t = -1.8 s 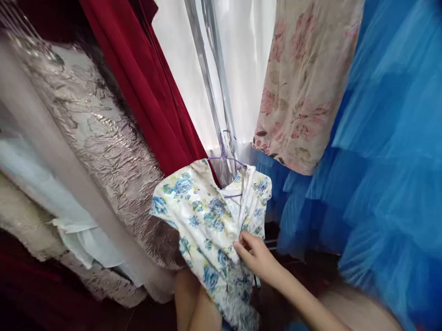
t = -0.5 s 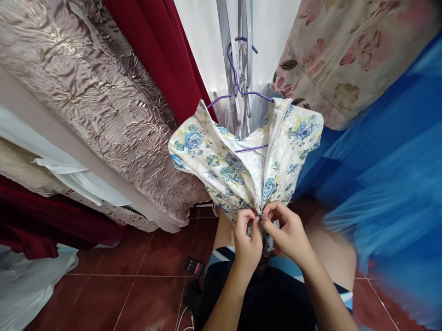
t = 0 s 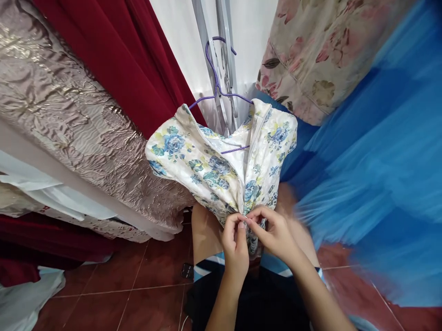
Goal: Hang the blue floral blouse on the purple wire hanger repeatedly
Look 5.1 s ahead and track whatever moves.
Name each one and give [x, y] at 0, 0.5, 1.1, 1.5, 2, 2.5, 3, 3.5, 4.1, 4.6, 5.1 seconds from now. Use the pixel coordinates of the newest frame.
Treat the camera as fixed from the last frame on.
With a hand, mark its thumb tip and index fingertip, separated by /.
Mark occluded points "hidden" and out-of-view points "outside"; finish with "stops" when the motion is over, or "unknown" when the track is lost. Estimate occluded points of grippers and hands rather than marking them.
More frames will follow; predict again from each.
blue floral blouse: [229, 175] [223, 176] [217, 173] [224, 171] [237, 169] [229, 162] [229, 174] [225, 170] [235, 165] [253, 189] [260, 225]
left hand: [244, 224]/[246, 222] [247, 232]/[244, 229] [240, 239]/[241, 245] [241, 224]/[240, 219] [209, 93]/[224, 103] [170, 88]/[178, 97] [227, 168]/[232, 157] [205, 157]/[212, 153] [163, 153]/[167, 148] [226, 181]/[227, 188] [255, 198]/[262, 193]
right hand: [249, 222]/[248, 221] [256, 193]/[255, 196] [237, 105]/[235, 107] [241, 100]/[237, 101] [251, 106]/[247, 111] [252, 153]/[248, 154] [245, 177]/[242, 178] [241, 183]/[237, 185] [229, 183]/[225, 186] [248, 204]/[247, 198] [264, 186]/[259, 197]

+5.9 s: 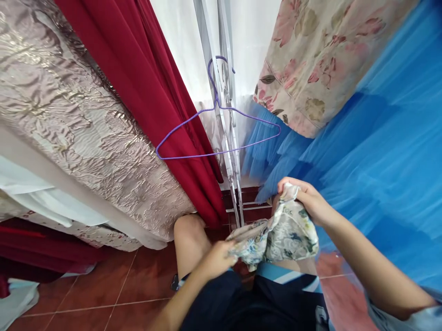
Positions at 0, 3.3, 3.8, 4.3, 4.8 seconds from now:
blue floral blouse: [278, 235] hidden hidden [227, 187] [229, 187]
right hand: [281, 187]/[279, 192] [251, 288]/[239, 222] [258, 261]/[246, 241] [245, 222]/[243, 210] [243, 200]/[245, 207]

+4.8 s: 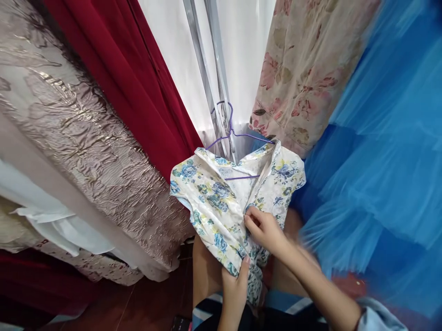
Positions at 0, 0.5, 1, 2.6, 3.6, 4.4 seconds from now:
blue floral blouse: [233, 207] [232, 203] [238, 209] [260, 187] [265, 201] [230, 218]
left hand: [248, 256]/[241, 247] [255, 262]/[245, 249] [204, 210]/[188, 198] [228, 196]/[228, 199] [249, 207]/[249, 183] [182, 201]/[191, 197]
right hand: [247, 219]/[249, 226] [241, 149]/[242, 154] [245, 145]/[247, 151] [251, 209]/[250, 206] [254, 209]/[255, 212] [257, 167]/[251, 157]

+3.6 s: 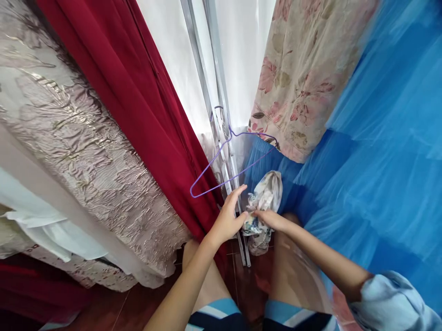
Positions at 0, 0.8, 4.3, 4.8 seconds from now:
blue floral blouse: [264, 207] [227, 225] [220, 222] [214, 215]
left hand: [247, 213]/[247, 188] [178, 206]/[188, 202] unknown
right hand: [252, 215]/[253, 218] [256, 172]/[250, 161] [243, 241]/[244, 241] [230, 248]/[232, 258]

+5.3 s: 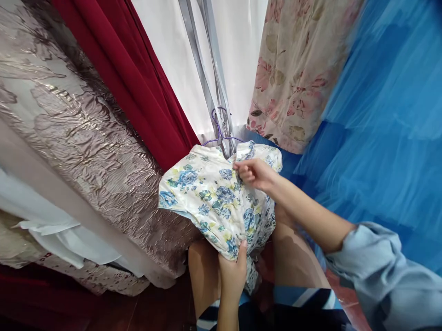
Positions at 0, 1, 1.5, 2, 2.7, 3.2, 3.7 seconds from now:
blue floral blouse: [222, 202] [238, 190] [227, 187] [256, 216] [282, 218] [277, 227] [231, 221]
left hand: [245, 241]/[233, 230] [234, 157]/[234, 161] [151, 158]/[157, 162] [248, 197]/[248, 202] [266, 247]/[268, 236] [246, 239]/[252, 236] [185, 202]/[184, 203]

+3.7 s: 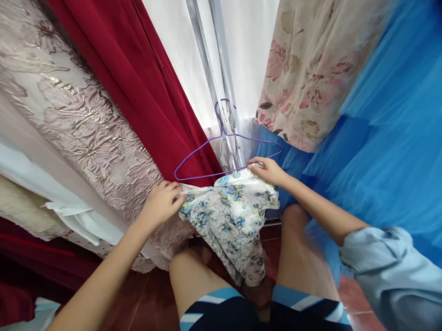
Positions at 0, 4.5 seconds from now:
blue floral blouse: [229, 219] [244, 191]
right hand: [250, 168]/[247, 166] [262, 235]/[269, 245]

